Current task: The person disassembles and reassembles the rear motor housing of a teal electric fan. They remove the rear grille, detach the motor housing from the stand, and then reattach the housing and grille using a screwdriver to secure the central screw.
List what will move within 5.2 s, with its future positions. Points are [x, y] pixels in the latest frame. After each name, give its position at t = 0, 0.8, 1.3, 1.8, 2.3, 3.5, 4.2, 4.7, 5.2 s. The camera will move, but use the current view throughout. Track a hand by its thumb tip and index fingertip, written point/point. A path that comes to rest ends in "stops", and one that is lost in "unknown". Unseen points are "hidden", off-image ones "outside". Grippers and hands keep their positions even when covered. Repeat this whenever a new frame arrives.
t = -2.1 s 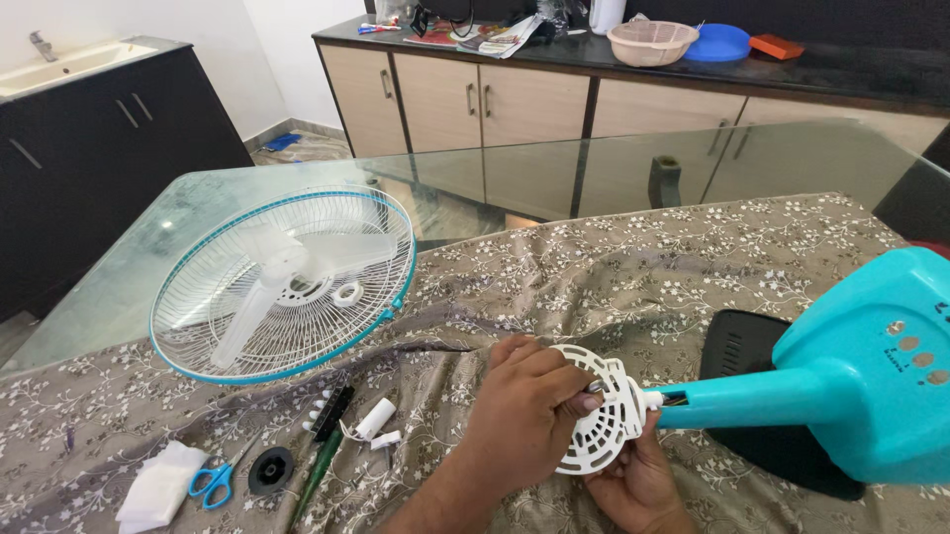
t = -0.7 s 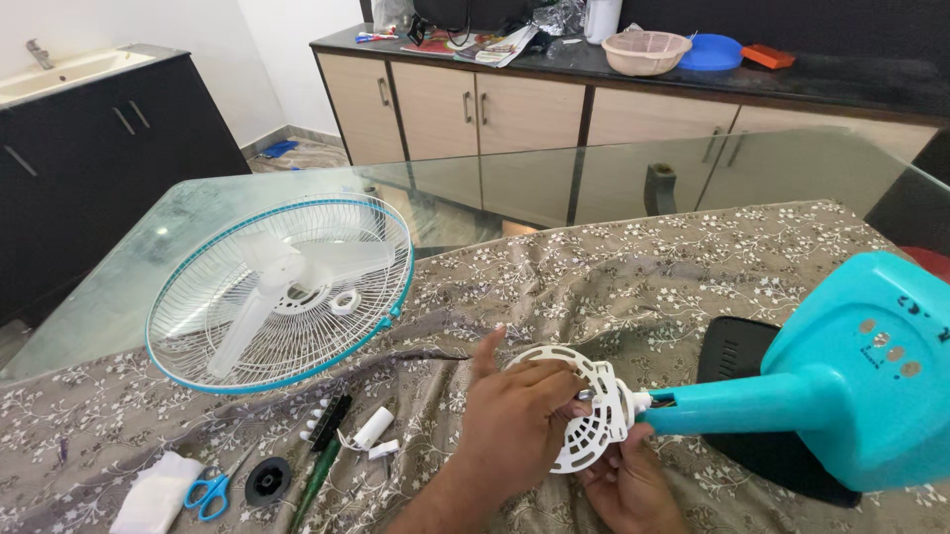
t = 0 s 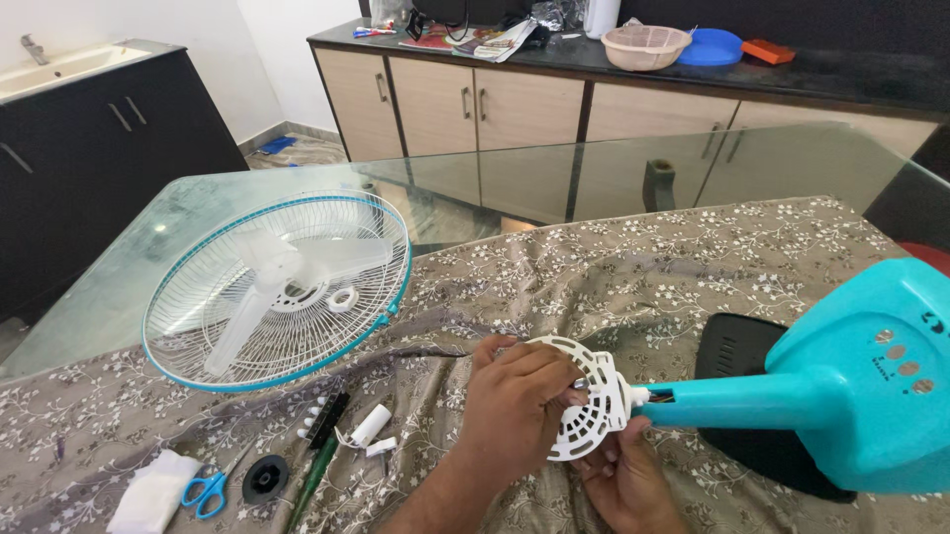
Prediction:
teal table fan body with white motor housing: [762, 402] [765, 387] [766, 395] [768, 411] [767, 409] [773, 413] [772, 412] [776, 411] [782, 427]
left hand: [567, 391]/[573, 382] [590, 397]/[588, 394] [579, 403]/[591, 400] [587, 439]/[596, 435] [551, 443]/[568, 467] [575, 439]/[599, 445] [574, 441]/[589, 448] [575, 429]/[591, 438] [576, 422]/[587, 428]
right hand: [647, 421]/[609, 428] [612, 413]/[557, 421] [607, 415]/[561, 426] [595, 437]/[567, 469] [584, 432]/[562, 473] [577, 479]/[576, 451] [596, 466]/[584, 442] [580, 477]/[572, 458] [647, 465]/[632, 455]

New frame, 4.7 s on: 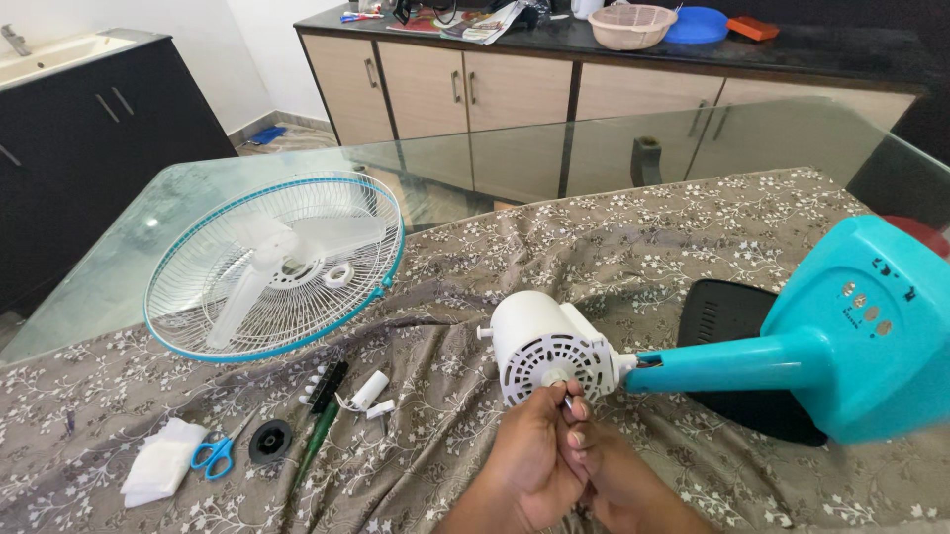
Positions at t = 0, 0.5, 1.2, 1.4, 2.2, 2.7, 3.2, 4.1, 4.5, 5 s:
teal table fan body with white motor housing: [745, 363] [746, 369] [747, 371] [746, 369] [743, 367] [744, 372] [747, 374] [747, 379] [733, 380] [732, 380]
small metal screw: hidden hidden [605, 400] [581, 379] hidden hidden hidden hidden hidden hidden
left hand: [559, 385]/[575, 392] [561, 378]/[570, 383] [559, 378]/[569, 382] [560, 379]/[566, 384] [565, 390]/[570, 397] [564, 389]/[569, 398] [567, 392]/[572, 400] [560, 434]/[571, 441] [546, 424]/[558, 431] [536, 436]/[555, 446]
right hand: [567, 437]/[560, 420] [629, 421]/[615, 413] [608, 408]/[618, 393] [584, 391]/[590, 377] [582, 398]/[589, 370] [581, 392]/[593, 377] [580, 392]/[596, 380] [605, 414]/[577, 438] [594, 417]/[563, 428] [586, 424]/[564, 429]

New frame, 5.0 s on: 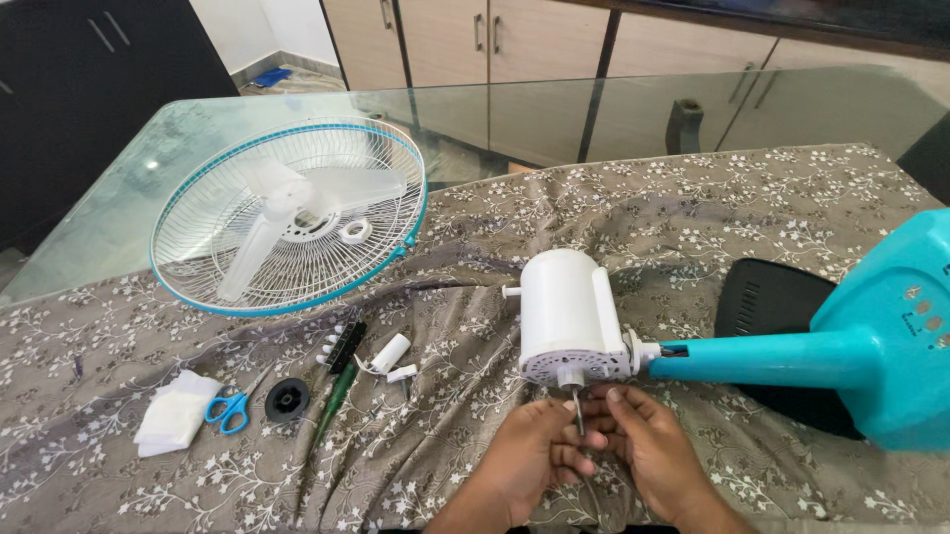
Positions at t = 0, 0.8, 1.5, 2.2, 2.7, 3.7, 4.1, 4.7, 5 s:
green-handled screwdriver: [335, 396] [337, 396] [337, 384] [696, 443] [610, 401] [597, 392] [597, 395] stops
left hand: [569, 405]/[588, 416] [325, 416]/[320, 397] [332, 404]/[323, 390] [583, 427]/[568, 416] [572, 403]/[562, 403] [579, 412]/[564, 411] [590, 435]/[567, 422] stops
right hand: [618, 395]/[594, 399] [606, 408]/[597, 406] [618, 412]/[606, 404] [664, 417]/[643, 433] [603, 394]/[605, 368] stops

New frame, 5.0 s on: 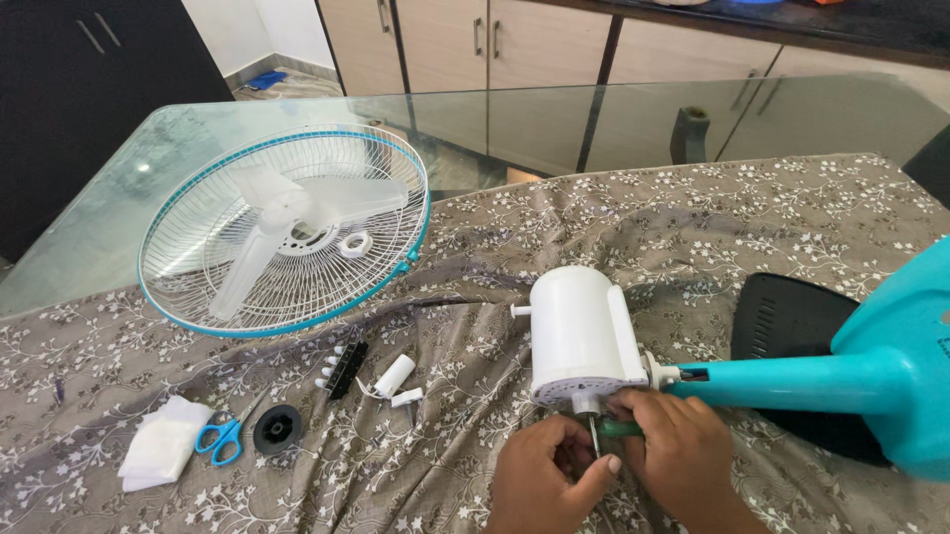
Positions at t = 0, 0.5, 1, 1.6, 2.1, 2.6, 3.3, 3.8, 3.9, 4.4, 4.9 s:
teal table fan body with white motor housing: [802, 381] [799, 382] [815, 389] [821, 391] [821, 391] [821, 391] [819, 381] [829, 380] [827, 379] [853, 368] [869, 369]
green-handled screwdriver: [619, 429] [617, 425] [664, 432] [658, 470] [662, 469] [650, 491] [702, 462] [701, 445] [702, 445] [751, 414] [797, 399]
small metal screw: hidden hidden [617, 432] [613, 476] hidden hidden hidden hidden hidden hidden hidden
left hand: [611, 467]/[586, 452] [608, 464]/[582, 453] [571, 432]/[573, 419] [608, 477]/[606, 479] [615, 471]/[621, 491] [605, 481]/[612, 499] [571, 452]/[600, 430] [600, 423]/[620, 419] [601, 421]/[616, 419] [622, 333]/[645, 326] [661, 318]/[655, 309]
right hand: [618, 428]/[623, 399] [624, 428]/[620, 397] [623, 435]/[624, 432] [620, 477]/[620, 471] [631, 472]/[625, 480] [612, 493]/[619, 489] [693, 455]/[691, 435] [675, 443]/[688, 430] [675, 436]/[686, 433] [730, 410]/[722, 406] [774, 395]/[753, 386]

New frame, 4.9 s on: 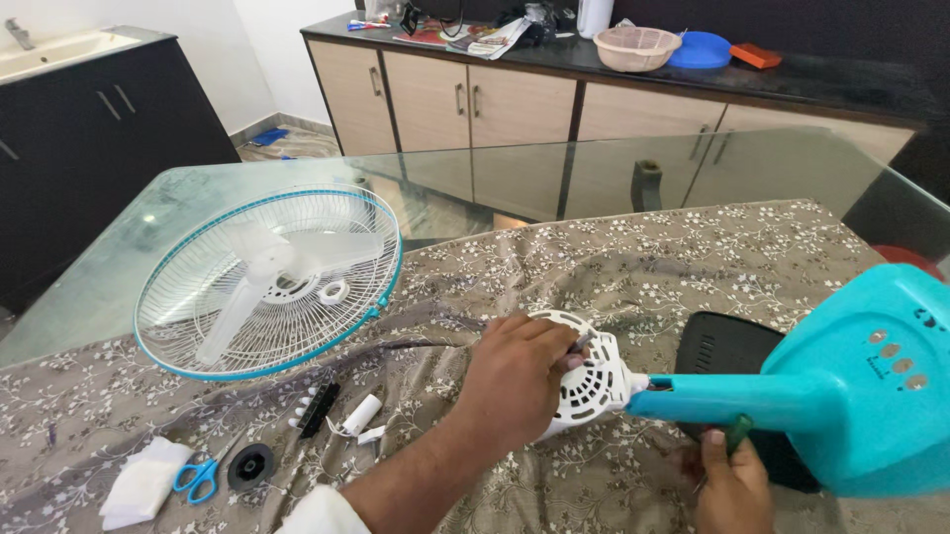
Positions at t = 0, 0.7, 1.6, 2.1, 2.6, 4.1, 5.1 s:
teal table fan body with white motor housing: [751, 402] [745, 364] [739, 367] [727, 367] [743, 367] [734, 374] [731, 371]
green-handled screwdriver: [735, 435] [675, 420] [623, 434] [625, 443] [628, 450] [621, 439] [616, 485]
left hand: [575, 359]/[572, 351] [581, 364]/[587, 351] [596, 390]/[597, 373] [586, 399]/[591, 396] [606, 403]/[602, 397] [596, 395]/[596, 395] [605, 399]/[604, 398]
right hand: [714, 432]/[697, 423] [654, 416]/[645, 417] [604, 428]/[606, 428] [603, 439]/[606, 435] [607, 439]/[610, 437] [603, 443]/[599, 425] [591, 451]/[595, 434]

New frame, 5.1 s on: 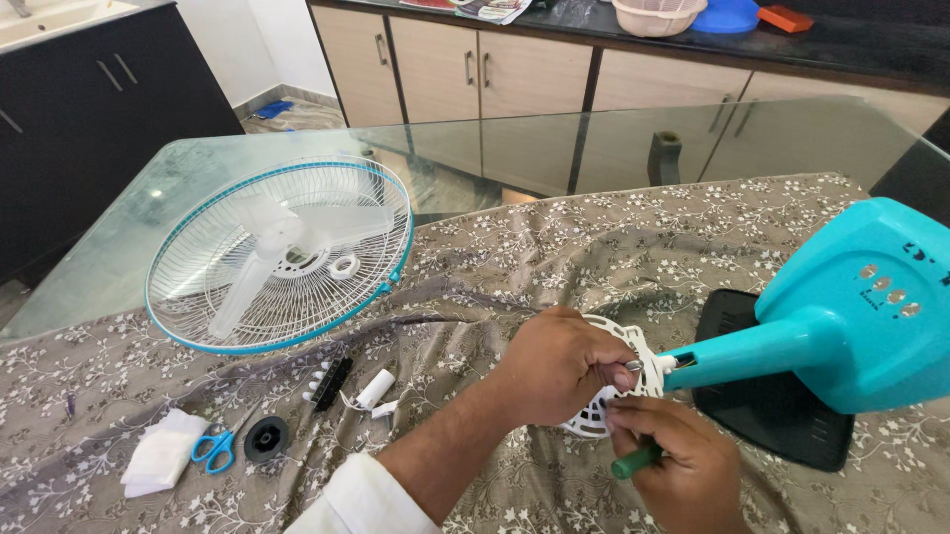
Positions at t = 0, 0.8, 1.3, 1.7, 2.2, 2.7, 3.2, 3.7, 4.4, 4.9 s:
green-handled screwdriver: [637, 461] [638, 468] [638, 484] [633, 475] [634, 457] [621, 454] [637, 443] [616, 449] [627, 462] [630, 441]

